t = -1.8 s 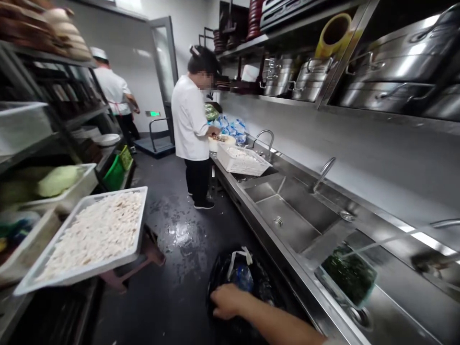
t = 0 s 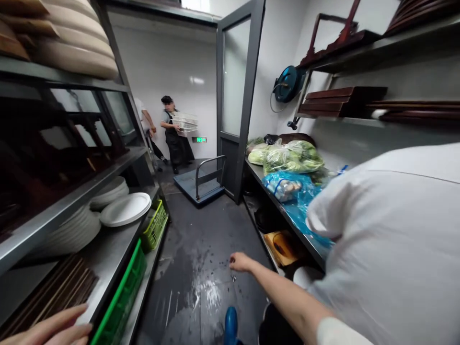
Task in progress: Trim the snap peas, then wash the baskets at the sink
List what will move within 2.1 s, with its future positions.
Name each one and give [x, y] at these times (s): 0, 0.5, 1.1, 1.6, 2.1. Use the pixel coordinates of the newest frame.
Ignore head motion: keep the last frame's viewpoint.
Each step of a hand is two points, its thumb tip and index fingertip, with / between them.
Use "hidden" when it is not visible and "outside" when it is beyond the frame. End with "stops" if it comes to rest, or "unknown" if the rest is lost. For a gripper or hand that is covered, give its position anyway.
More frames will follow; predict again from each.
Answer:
right hand: [232, 267]/[229, 264] [218, 174]/[218, 173] [217, 155]/[218, 150] [214, 152]/[214, 151] [209, 151]/[209, 152]

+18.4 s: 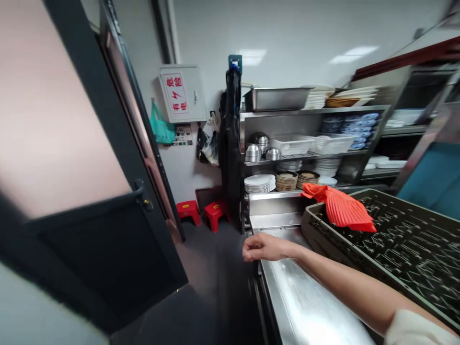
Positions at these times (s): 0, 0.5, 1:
right hand: [246, 260]/[246, 262] [258, 163]/[263, 167] [238, 129]/[241, 129]

